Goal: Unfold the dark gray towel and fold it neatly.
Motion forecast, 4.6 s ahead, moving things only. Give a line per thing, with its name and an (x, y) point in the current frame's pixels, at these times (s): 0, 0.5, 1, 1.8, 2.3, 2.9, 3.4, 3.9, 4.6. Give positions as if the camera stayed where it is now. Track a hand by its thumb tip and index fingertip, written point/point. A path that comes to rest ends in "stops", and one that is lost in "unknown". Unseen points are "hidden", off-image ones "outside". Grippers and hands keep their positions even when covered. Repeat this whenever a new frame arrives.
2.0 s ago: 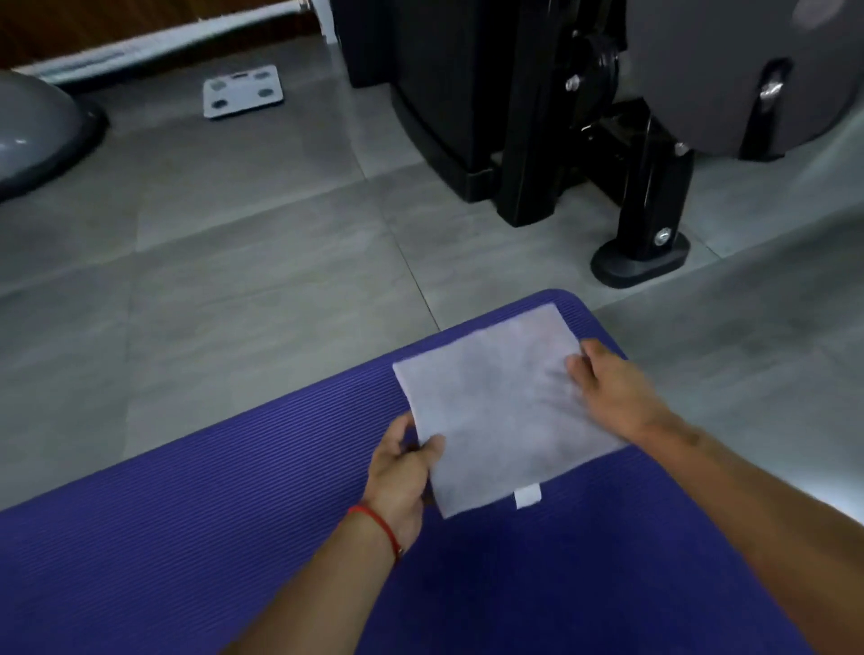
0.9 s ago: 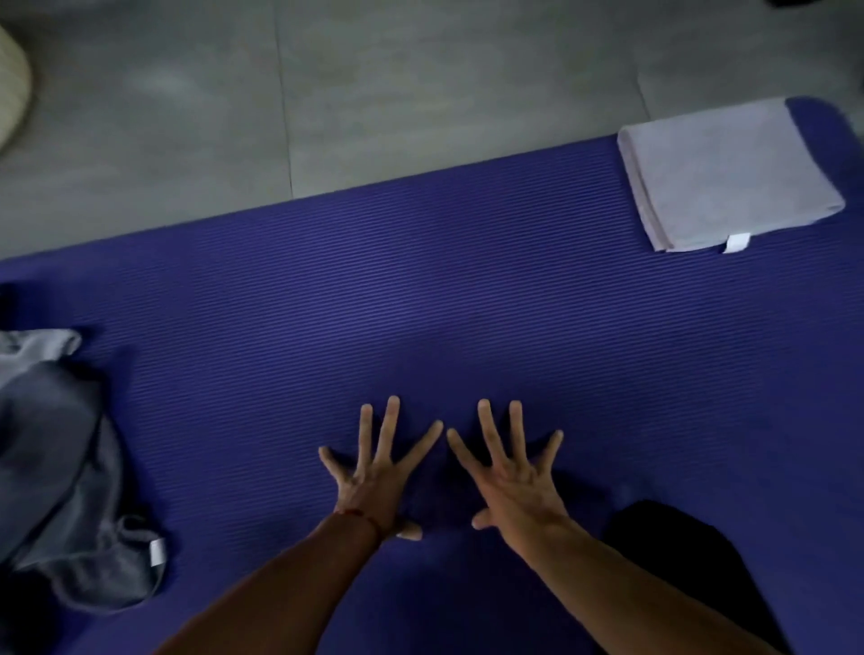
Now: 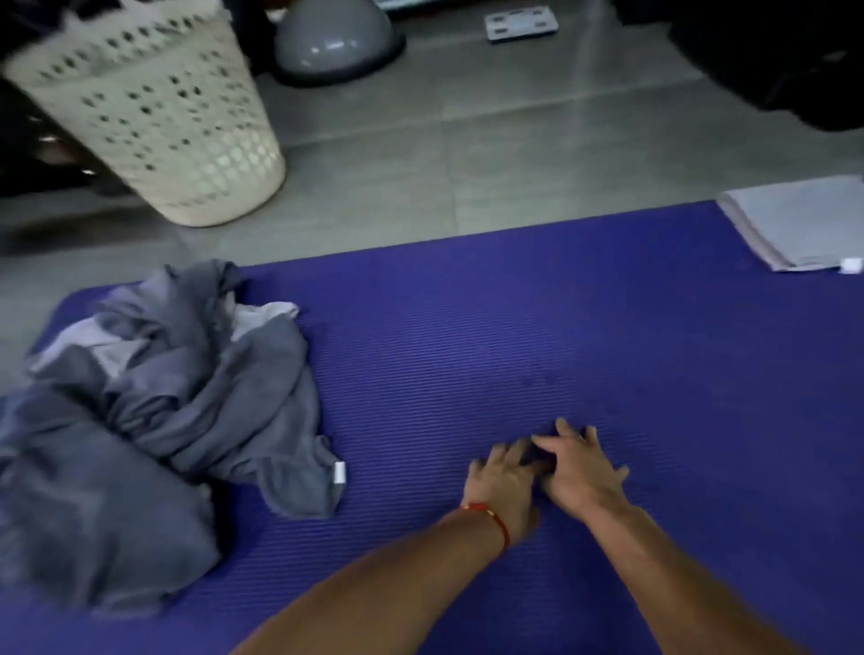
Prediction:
dark gray towel with white logo: (263, 419) (263, 419) (328, 413) (448, 431) (489, 439) (534, 424) (577, 450) (595, 470) (618, 475)
pile of crumpled gray towels: (128, 432) (175, 413) (186, 438) (216, 405) (212, 409) (199, 407) (232, 409) stops
left hand: (534, 508)/(545, 454) (216, 443)/(208, 404) (370, 470)/(377, 450) (245, 433)/(255, 366) (318, 502)/(328, 433) (359, 494)/(370, 436) (445, 508)/(438, 435) (506, 468)/(497, 460) (709, 563)/(682, 480)
right hand: (550, 478)/(527, 432) (344, 506)/(321, 484) (381, 423)/(376, 397) (563, 390)/(564, 393) (484, 444)/(447, 417) (566, 476)/(542, 418) (517, 476)/(515, 404) (571, 452)/(561, 416) (729, 476)/(742, 454)

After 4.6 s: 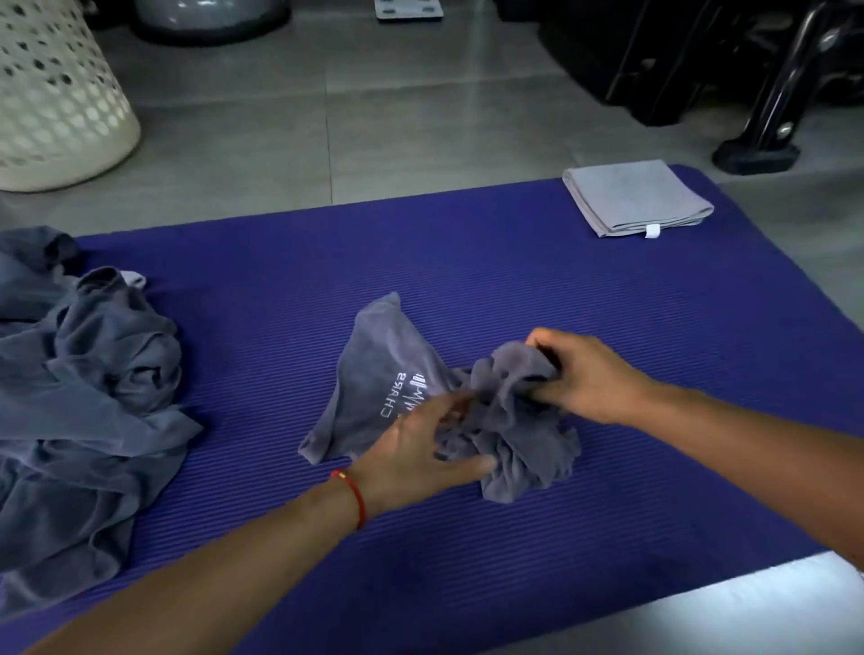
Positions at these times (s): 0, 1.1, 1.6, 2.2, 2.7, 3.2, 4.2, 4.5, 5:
dark gray towel with white logo: (445, 408) (464, 405) (464, 332) (452, 364) (545, 382) (667, 383) (578, 381) (521, 400) (432, 457)
left hand: (492, 461)/(482, 399) (419, 415)/(453, 372) (316, 286)/(327, 268) (346, 323)/(351, 329) (519, 205)/(522, 223) (772, 206)/(767, 183) (327, 445)/(317, 424) (294, 465)/(294, 482) (271, 569)/(266, 530)
right hand: (519, 391)/(527, 370) (599, 312)/(590, 330) (691, 213)/(661, 205) (626, 271)/(602, 276) (779, 399)/(762, 379) outside (485, 405)/(497, 412) (392, 367)/(392, 353) (323, 341)/(317, 343)

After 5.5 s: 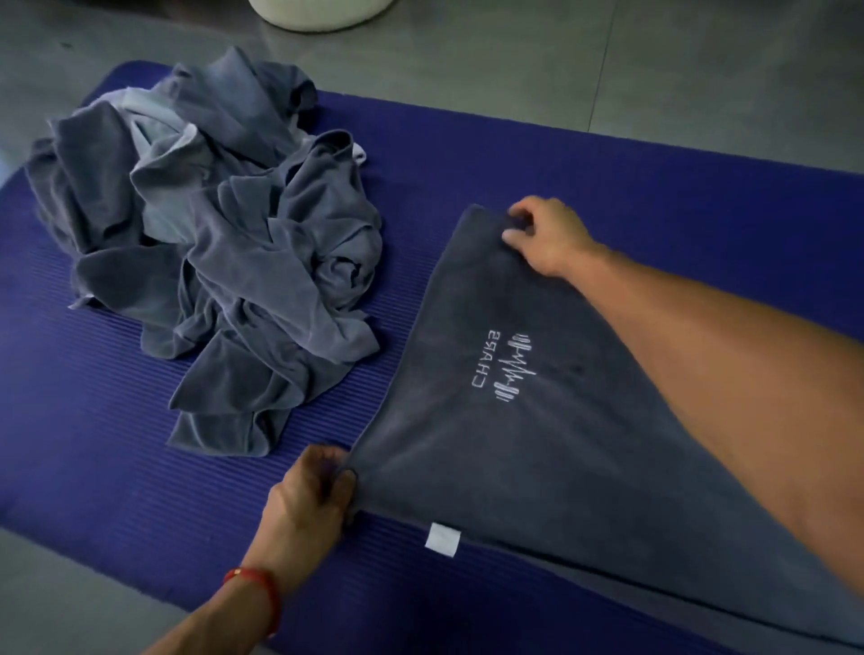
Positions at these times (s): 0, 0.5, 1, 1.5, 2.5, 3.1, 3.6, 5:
dark gray towel with white logo: (594, 452) (688, 448) (742, 494) (752, 509) (841, 523) (855, 511) (848, 518) (807, 503)
left hand: (344, 474)/(351, 469) (331, 469)/(328, 455) (568, 608)/(590, 583) (521, 638)/(579, 637) outside outside outside (750, 287)/(743, 270)
right hand: (507, 233)/(513, 217) (511, 499)/(489, 451) outside outside outside outside outside (704, 460)/(746, 427)

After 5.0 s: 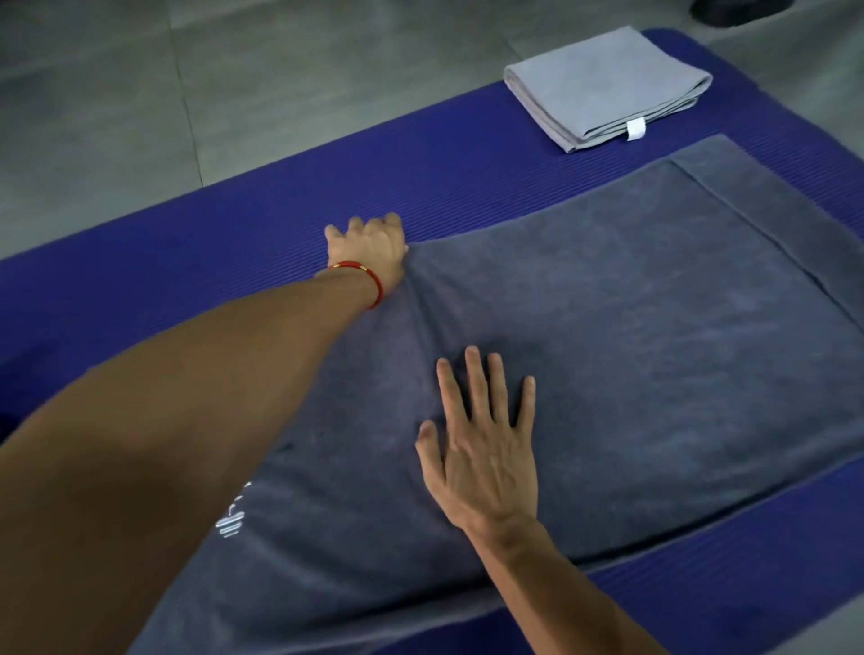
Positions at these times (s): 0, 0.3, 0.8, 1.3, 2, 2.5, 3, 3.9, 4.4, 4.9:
dark gray towel with white logo: (527, 385) (477, 393) (477, 430) (438, 444) (402, 483) (457, 420) (470, 426) (652, 362) (689, 320) (684, 301)
left hand: (393, 244)/(383, 232) (325, 341)/(322, 300) (233, 652)/(211, 571) outside outside (148, 381)/(124, 333) (74, 342)/(113, 346) (627, 92)/(622, 115) (737, 92)/(713, 92) (733, 133)/(730, 136)
right hand: (429, 421)/(448, 364) (422, 427)/(437, 364) (329, 582)/(346, 496) outside/(265, 616) outside (321, 523)/(332, 520) (331, 500)/(339, 492) outside outside outside

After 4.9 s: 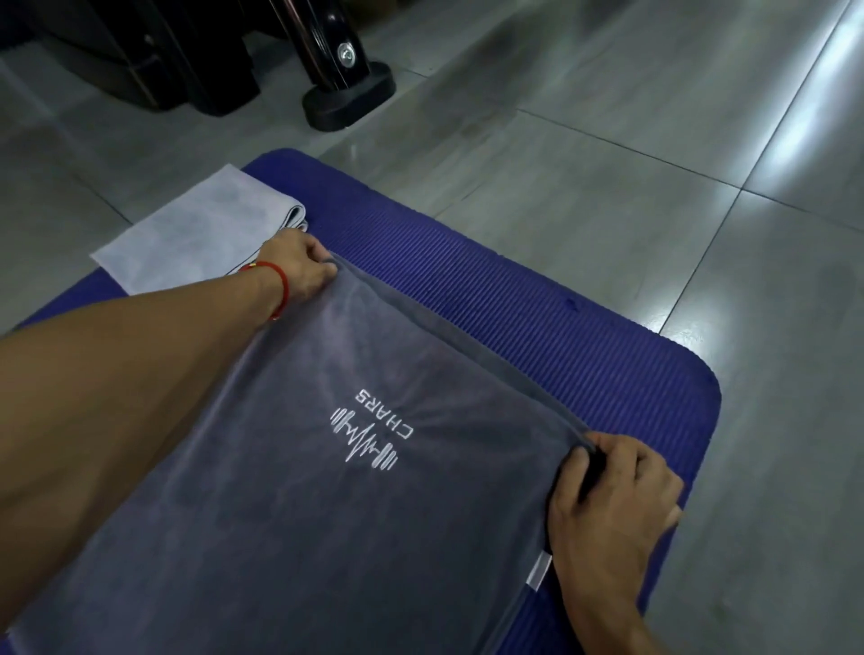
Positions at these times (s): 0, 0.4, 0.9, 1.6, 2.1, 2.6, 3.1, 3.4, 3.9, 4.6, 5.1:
dark gray towel with white logo: (311, 493) (296, 532) outside hidden hidden hidden outside outside outside outside outside
left hand: (329, 263)/(330, 265) (237, 257)/(242, 243) outside unknown
right hand: (583, 455)/(588, 449) (581, 450)/(578, 442) (334, 461)/(319, 442) unknown

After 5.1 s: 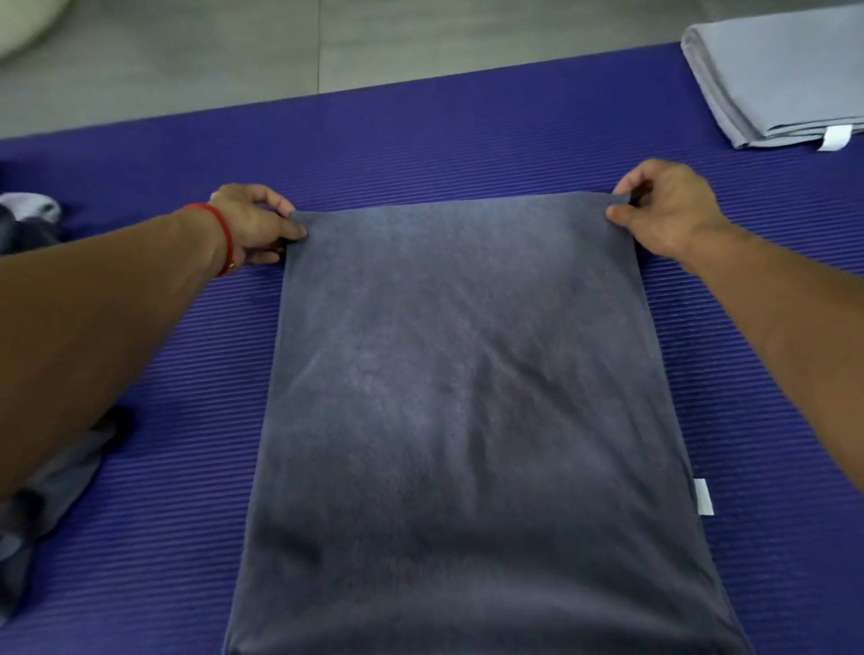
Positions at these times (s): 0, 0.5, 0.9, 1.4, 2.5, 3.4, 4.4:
dark gray towel with white logo: (473, 412) (470, 411) (467, 412) (455, 430) (452, 437) (460, 428) (450, 418)
left hand: (306, 230)/(293, 216) (299, 217)/(272, 210) (380, 502)/(397, 433) outside/(319, 613) outside/(332, 647) (298, 453)/(312, 409) (244, 504)/(241, 498)
right hand: (610, 207)/(614, 196) (626, 207)/(631, 160) (519, 443)/(516, 370) outside/(616, 629) (569, 652)/(571, 646) (653, 445)/(652, 403) (707, 503)/(703, 482)

